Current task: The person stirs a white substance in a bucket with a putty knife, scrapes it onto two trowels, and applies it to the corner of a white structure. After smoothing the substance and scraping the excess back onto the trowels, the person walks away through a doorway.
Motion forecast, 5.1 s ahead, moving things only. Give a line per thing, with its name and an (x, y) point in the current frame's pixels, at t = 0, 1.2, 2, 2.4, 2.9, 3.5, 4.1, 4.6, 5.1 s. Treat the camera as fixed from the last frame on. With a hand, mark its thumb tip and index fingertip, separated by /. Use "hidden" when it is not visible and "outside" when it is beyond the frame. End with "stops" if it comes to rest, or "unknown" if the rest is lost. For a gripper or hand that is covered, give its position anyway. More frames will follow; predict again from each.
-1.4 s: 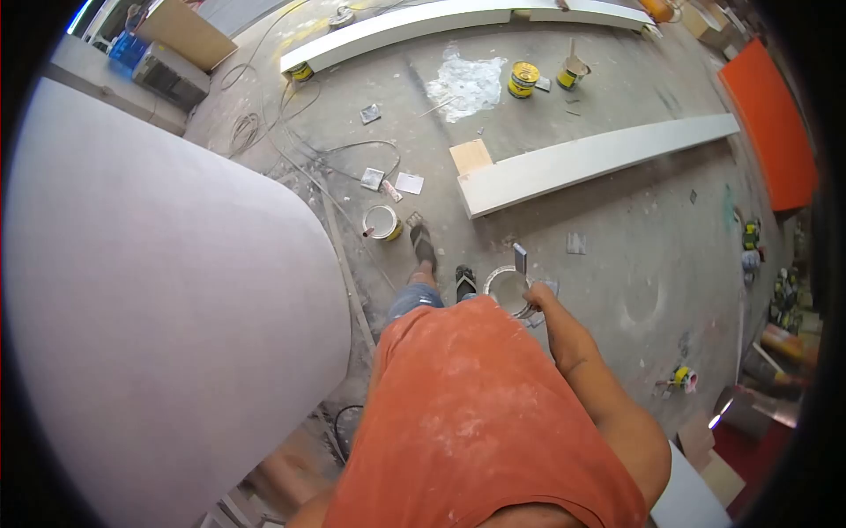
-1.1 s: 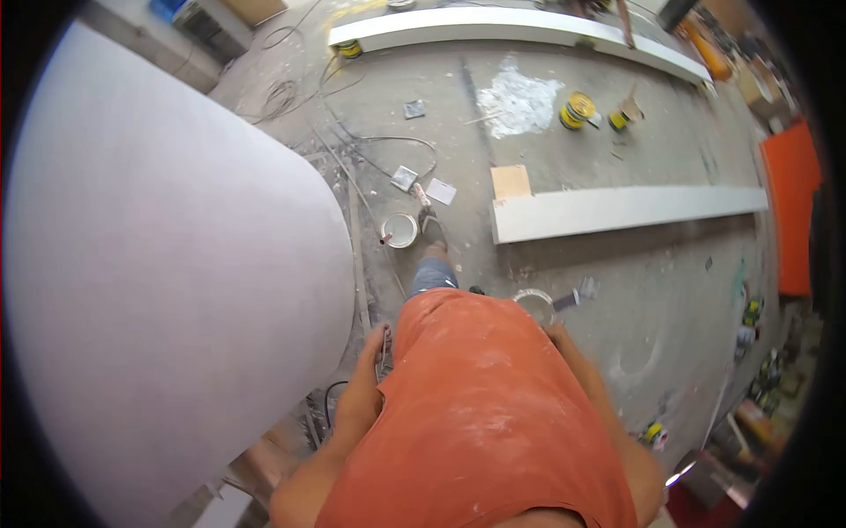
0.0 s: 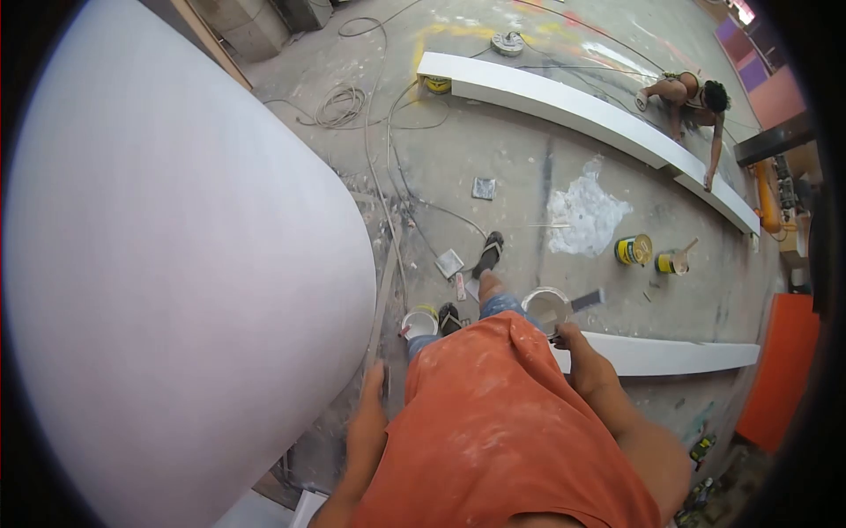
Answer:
white putty bucket with yellow-green label and crusted rim: (546, 310) (574, 279) (497, 316) (473, 355) (466, 356) stops
long blue-gray stirring blade: (579, 304) (582, 298) (465, 328) (447, 373) (449, 380) (455, 376) (460, 354) (458, 350) (454, 359)
wide dark metal scraper: (385, 383) hidden (558, 228) (518, 296) (534, 305) (529, 310) (519, 312) (489, 329) (492, 330)
left hand: (382, 359)/(387, 366) (569, 214)/(558, 211) (554, 250)/(550, 243) (511, 313)/(512, 308) (515, 313)/(516, 313) (511, 318)/(513, 317) (500, 321)/(499, 325) (473, 345)/(482, 361) (473, 345)/(481, 360)
right hand: (554, 328)/(552, 331) (569, 296)/(569, 300) (487, 308)/(485, 304) (461, 350)/(460, 344) (460, 375)/(455, 383) (463, 371)/(460, 373) (467, 353)/(465, 356) stops

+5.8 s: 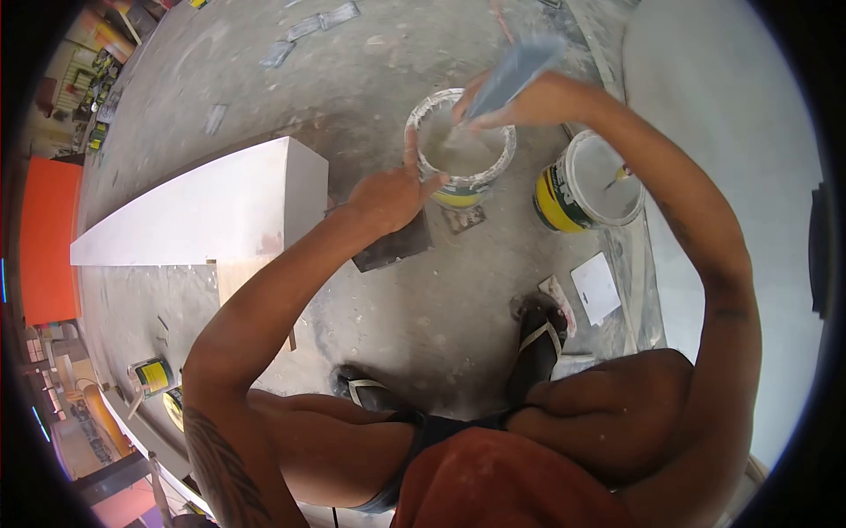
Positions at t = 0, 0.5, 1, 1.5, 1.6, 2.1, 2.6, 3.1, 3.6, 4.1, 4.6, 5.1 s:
white putty bucket with yellow-green label and crusted rim: (460, 145) (467, 147) (464, 147) (468, 146) (468, 146) (487, 187) (477, 182) (470, 184) (497, 174) (498, 193) (504, 187) (490, 154)
long blue-gray stirring blade: (500, 87) (487, 73) (484, 62) (507, 67) (514, 71) (541, 93) (533, 138) (496, 218) (544, 112) (538, 126) (537, 100) (541, 74)
wide dark metal scraper: (393, 239) (390, 235) (390, 234) (390, 235) (390, 235) (397, 275) (391, 273) (394, 277) (403, 260) (397, 267) (399, 259) (399, 224)
left hand: (443, 177)/(404, 134) (444, 179)/(410, 130) (445, 182)/(414, 128) (445, 181)/(411, 132) (445, 179)/(408, 131) (447, 226)/(425, 160) (442, 227)/(423, 162) (443, 226)/(424, 160) (461, 212)/(453, 148) (455, 223)/(454, 158) (463, 215)/(464, 150) (458, 178)/(439, 129)
right hand: (481, 131)/(467, 125) (489, 129)/(479, 123) (473, 92)/(473, 93) (479, 92)/(476, 89) (485, 92)/(484, 87) (509, 147)/(502, 139) (501, 171)/(498, 165) (495, 196)/(481, 180) (506, 138)/(505, 131) (508, 170)/(508, 158) (507, 148)/(502, 140) (516, 89)/(533, 113)

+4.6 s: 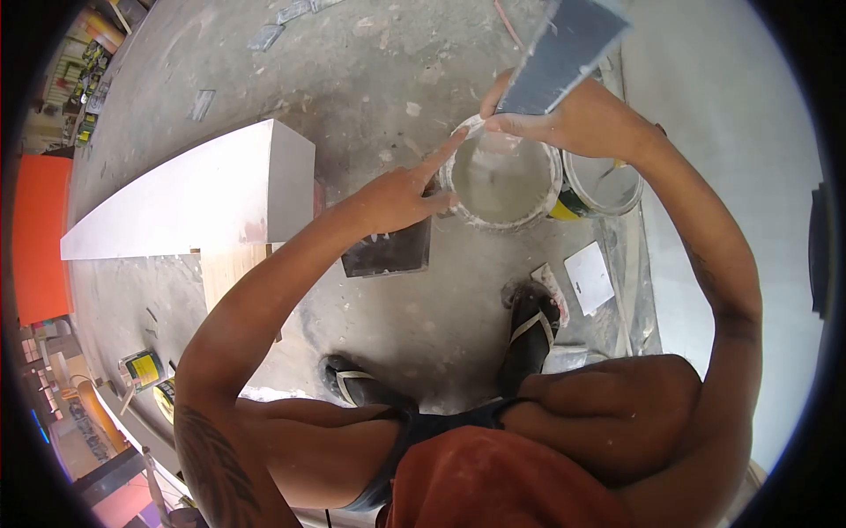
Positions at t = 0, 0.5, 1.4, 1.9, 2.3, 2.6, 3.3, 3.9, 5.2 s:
white putty bucket with yellow-green label and crusted rim: (500, 172) (487, 138) (422, 170) stops
long blue-gray stirring blade: (545, 73) (542, 53) (510, 50) stops
wide dark metal scraper: (387, 246) (388, 209) (405, 253) (403, 219) (398, 214) (404, 204) (310, 240) (333, 272) (348, 280)
shiny gray metal scraper: hidden hidden (408, 253) (404, 219) (398, 214) (406, 203) (456, 135) (439, 112) (469, 101)
left hand: (455, 200)/(457, 133) (451, 161)/(431, 111) (386, 236)/(400, 238) (370, 211)/(396, 213) (360, 207)/(376, 209) (376, 221)/(389, 211) (306, 229)/(340, 229) (310, 251)/(364, 233) (343, 259)/(373, 256)
right hand: (505, 129)/(499, 121) (513, 70)/(530, 96) (412, 236)/(423, 227) (406, 198)/(403, 170) (407, 185)/(408, 173) (394, 180)/(413, 151) (466, 92)/(461, 95) (468, 107)/(444, 90) (482, 99)/(490, 93)

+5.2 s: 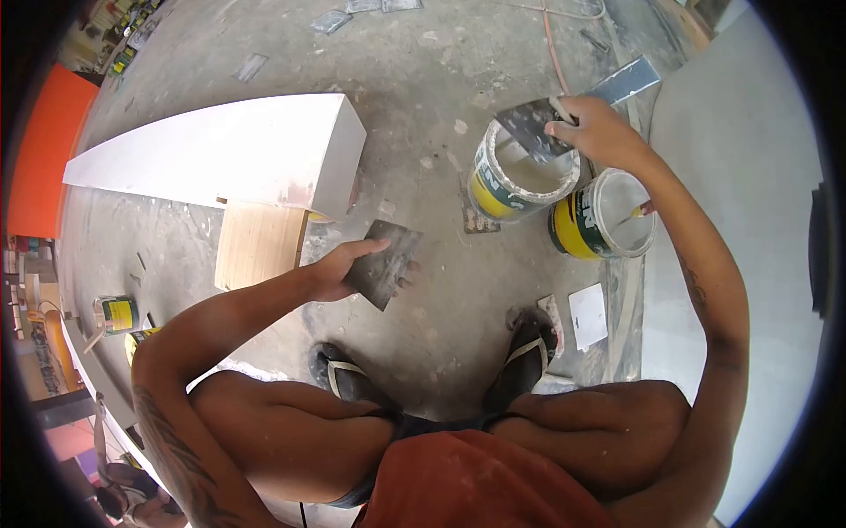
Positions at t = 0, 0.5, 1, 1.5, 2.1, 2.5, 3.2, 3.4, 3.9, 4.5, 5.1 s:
wide dark metal scraper: (383, 264) (385, 265) (386, 281) (388, 277) (423, 191) (413, 198) (412, 161) (407, 169) (414, 172) (438, 121) (368, 179)
shiny gray metal scraper: (535, 128) (525, 143) (505, 154) (513, 159) (541, 152) (521, 140) (548, 95) (534, 132) (534, 115) (504, 148) (528, 43)
left hand: (387, 241)/(410, 248) (390, 242)/(412, 250) (390, 258)/(410, 265) (388, 259)/(413, 260) (411, 173)/(422, 172) (402, 176)/(414, 177) (394, 144)/(407, 144) (387, 154)/(399, 153) (394, 154)/(409, 155) (403, 97)/(441, 94) (330, 153)/(367, 148)
right hand: (549, 129)/(553, 126) (549, 153)/(539, 143) (511, 170)/(509, 167) (529, 164)/(531, 159) (559, 154)/(553, 138) (540, 145)/(533, 129) (578, 111)/(574, 92) (557, 141)/(551, 123) (558, 125)/(554, 109) (521, 182)/(508, 158) (544, 66)/(536, 55)

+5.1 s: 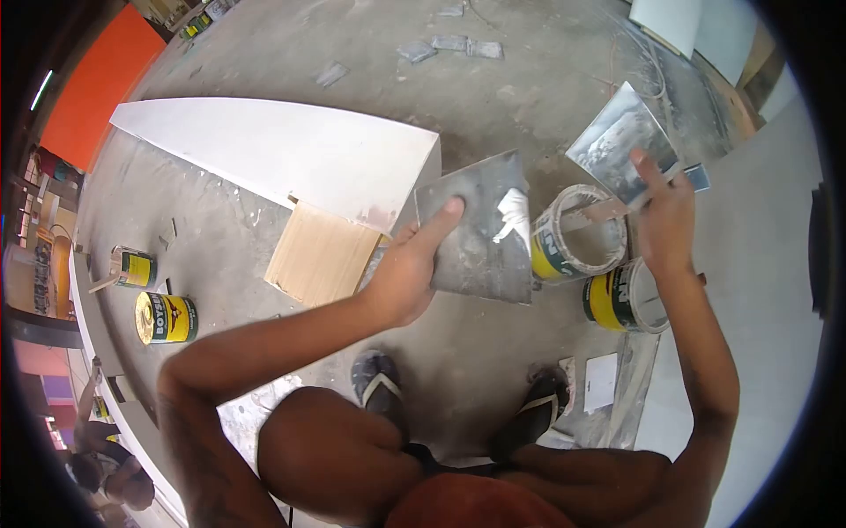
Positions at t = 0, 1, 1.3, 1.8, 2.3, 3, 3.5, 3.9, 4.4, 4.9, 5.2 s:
wide dark metal scraper: (478, 230) (462, 259) (463, 245) (452, 226) (470, 255) (455, 258) (467, 267) (444, 248) (445, 255) (433, 248) (465, 261)
shiny gray metal scraper: (623, 145) (581, 205) (504, 290) (580, 267) (521, 264) (585, 250) (566, 252) (478, 291) (472, 292) (526, 264) (518, 276)
left hand: (456, 199)/(479, 201) (453, 261)/(455, 259) (444, 229)/(462, 229) (431, 225)/(444, 219) (460, 272)/(467, 251) (422, 272)/(433, 236) (432, 273)/(437, 302) (428, 246)/(441, 238) (438, 259)/(447, 247) (436, 264)/(427, 241) (450, 283)/(476, 274)
right hand: (632, 168)/(625, 155) (584, 217)/(588, 215) (496, 300)/(515, 273) (552, 283)/(575, 263) (534, 268)/(529, 255) (591, 270)/(600, 242) (560, 276)/(585, 242) (471, 310)/(467, 293) (467, 293)/(473, 274) (541, 278)/(540, 267) (526, 290)/(525, 275)

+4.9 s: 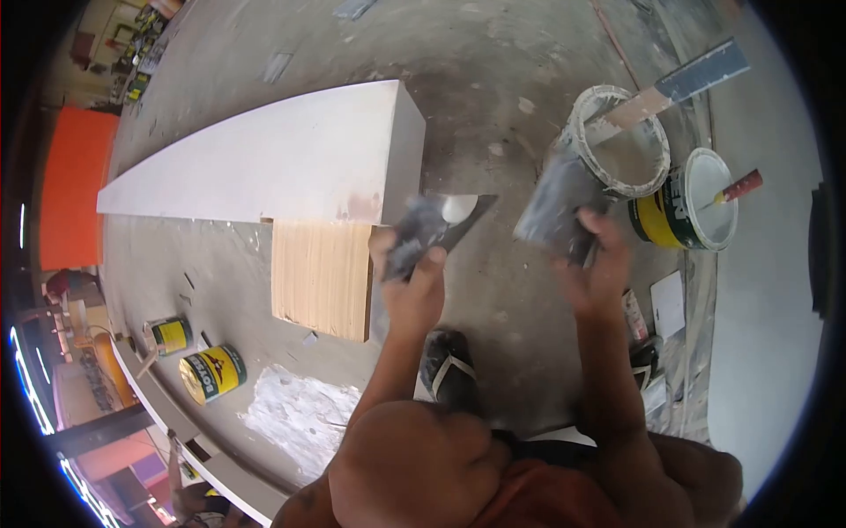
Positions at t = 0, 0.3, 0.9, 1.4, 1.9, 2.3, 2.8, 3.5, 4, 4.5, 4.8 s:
wide dark metal scraper: (434, 231) (483, 228) (431, 288) (422, 291) (420, 298) (422, 294) (416, 298) (408, 299) (432, 311) (421, 271) (434, 331)
shiny gray metal scraper: (562, 207) (556, 230) (429, 114) (430, 119) (425, 117) (431, 113) (422, 132) (405, 224) (436, 255) (466, 263) (446, 161)
left hand: (445, 250)/(423, 225) (473, 260)/(502, 243) (426, 317)/(432, 311) (416, 316)/(416, 291) (411, 320)/(412, 295) (411, 322)/(412, 296) (410, 319)/(409, 299) (414, 319)/(413, 295) (418, 298)/(432, 283) (401, 272)/(427, 256) (413, 305)/(435, 295)
right hand: (586, 222)/(579, 207) (572, 248)/(565, 225) (434, 124)/(427, 109) (438, 128)/(428, 113) (432, 122)/(423, 104) (436, 119)/(428, 104) (431, 142)/(422, 120) (421, 240)/(408, 205) (450, 280)/(430, 247) (476, 291)/(454, 270) (458, 192)/(439, 145)

